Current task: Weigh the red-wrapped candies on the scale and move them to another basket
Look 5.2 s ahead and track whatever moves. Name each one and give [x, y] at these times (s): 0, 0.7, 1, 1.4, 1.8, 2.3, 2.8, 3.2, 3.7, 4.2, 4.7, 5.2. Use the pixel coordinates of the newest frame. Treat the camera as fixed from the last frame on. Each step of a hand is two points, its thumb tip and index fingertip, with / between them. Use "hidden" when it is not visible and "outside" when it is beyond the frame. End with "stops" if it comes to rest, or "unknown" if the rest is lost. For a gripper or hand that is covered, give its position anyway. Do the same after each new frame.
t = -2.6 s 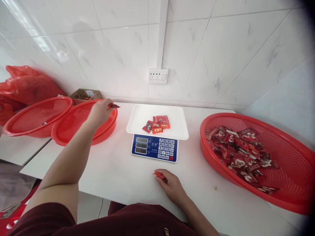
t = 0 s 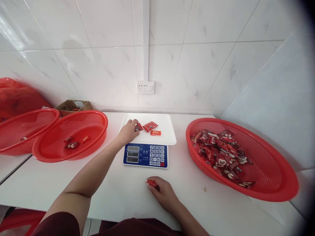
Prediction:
flat red candy packet: [150, 126] [156, 129] [155, 129] [153, 127] [92, 119] [77, 141] stops
small orange-red candy: [156, 133] [157, 130] [157, 130] [154, 128] [94, 117] [86, 138] stops
small orange-red candy: [153, 184] [153, 184] [152, 183] [153, 184] [152, 184] [187, 173] hidden hidden hidden hidden hidden hidden
left hand: [139, 130]/[139, 125] [157, 131]/[159, 130] [154, 130]/[158, 130] [148, 128]/[156, 128] [93, 120]/[96, 114] [137, 154]/[138, 153] [163, 186]/[165, 190] stops
right hand: [150, 184]/[146, 181] [150, 185]/[146, 181] [150, 185]/[146, 181] [150, 185]/[147, 181] [150, 186]/[146, 182] [183, 175]/[180, 171] [217, 163]/[215, 148] [211, 158]/[209, 154] [218, 143]/[219, 138] [226, 176]/[223, 151] [232, 174]/[221, 160] [230, 164]/[222, 157]

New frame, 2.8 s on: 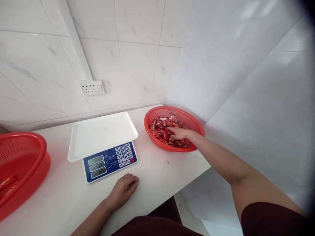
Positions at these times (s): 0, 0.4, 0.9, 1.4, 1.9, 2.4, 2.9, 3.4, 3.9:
small orange-red candy: hidden hidden hidden hidden hidden hidden hidden [136, 146] [125, 133]
red and black candy packet: hidden hidden hidden hidden hidden hidden hidden [132, 159] [118, 166]
left hand: [137, 182]/[140, 184] [137, 181]/[140, 182] [136, 180]/[140, 182] [137, 180]/[139, 182] [136, 181]/[140, 182] [136, 182]/[140, 182] [136, 181]/[140, 182] [125, 146]/[131, 141] [112, 158]/[113, 152]
right hand: [170, 141]/[167, 130] [166, 139]/[164, 136] [167, 126]/[167, 122] [177, 147]/[172, 130] [180, 144]/[173, 137] [177, 138]/[172, 135] [169, 124]/[171, 119] [129, 158]/[123, 151] [117, 133]/[118, 123]

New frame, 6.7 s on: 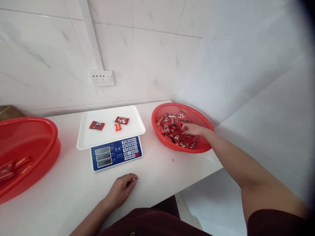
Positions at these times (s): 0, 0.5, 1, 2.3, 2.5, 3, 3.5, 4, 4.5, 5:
maroon and white candy packet: hidden hidden hidden [133, 170] [127, 178] [132, 177] [122, 145] [109, 122] stops
red and black candy packet: hidden hidden hidden [124, 169] [116, 177] [111, 179] [101, 180] [117, 181] [127, 184] [127, 174]
small bright red candy packet: hidden hidden hidden hidden hidden hidden hidden [129, 176] [137, 177] [135, 172]
small orange-red candy: hidden hidden hidden hidden hidden hidden [110, 186] [119, 193] hidden hidden
left hand: [136, 180]/[138, 181] [137, 179]/[139, 181] [136, 180]/[138, 180] [128, 164]/[133, 157] [121, 173]/[126, 168] [118, 175]/[119, 175] [108, 177]/[109, 176] [126, 178]/[125, 178] [138, 182]/[134, 181] [137, 177]/[134, 173]

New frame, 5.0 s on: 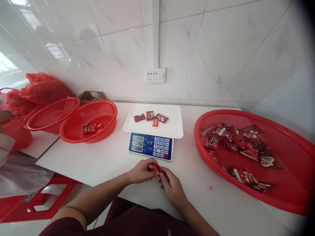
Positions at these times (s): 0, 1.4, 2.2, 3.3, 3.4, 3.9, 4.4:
red and black candy packet: [151, 167] [150, 164] [149, 163] [145, 126] [146, 125] stops
small bright red candy packet: [158, 168] [160, 168] [159, 167] [164, 158] [165, 158] [164, 162] [165, 162]
small orange-red candy: hidden [146, 177] [146, 173] hidden hidden [134, 169] [138, 163]
left hand: [158, 174]/[157, 169] [151, 171]/[155, 165] [149, 167]/[154, 160] [142, 129]/[143, 120] [141, 125]/[140, 113] [139, 163]/[141, 159] [139, 167]/[142, 159]
right hand: [160, 173]/[156, 170] [158, 172]/[158, 174] [158, 170]/[158, 172] [161, 159]/[161, 165] [162, 159]/[162, 165] [161, 162]/[161, 168] [162, 164]/[161, 169]

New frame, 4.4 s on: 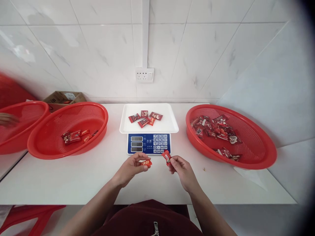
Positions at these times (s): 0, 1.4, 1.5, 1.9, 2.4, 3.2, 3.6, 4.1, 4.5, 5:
small bright red candy packet: [167, 157] [164, 127] stops
small orange-red candy: [146, 163] [150, 174] [152, 173] [157, 171] [156, 172] [156, 171] [208, 141] hidden hidden hidden
left hand: [149, 167]/[148, 159] [152, 175]/[153, 167] [155, 176]/[155, 166] [155, 171]/[152, 177] [154, 168]/[151, 178] [153, 165]/[151, 176] [161, 171]/[159, 178] [161, 173]/[159, 178] stops
right hand: [170, 158]/[169, 164] [155, 168]/[152, 163] [155, 173]/[153, 173] [157, 171]/[161, 177] [156, 170]/[160, 179] [155, 169]/[160, 177] [210, 142]/[209, 149] [202, 125]/[205, 117] [215, 145]/[210, 140] [217, 138]/[212, 127]

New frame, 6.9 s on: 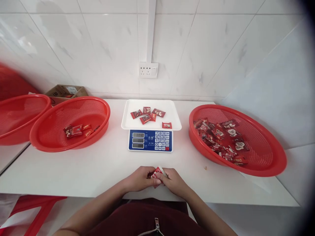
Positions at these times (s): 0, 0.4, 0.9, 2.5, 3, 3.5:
red packet with white edge: [157, 176] [158, 170] [157, 169] hidden hidden hidden
left hand: [161, 180]/[159, 180] [158, 168]/[153, 172] [159, 169]/[156, 177] [161, 168]/[157, 174] [160, 168]/[157, 172] [158, 172]/[158, 176]
right hand: [157, 171]/[158, 181] [160, 168]/[158, 177] [158, 168]/[157, 181] [219, 133]/[219, 131] unknown

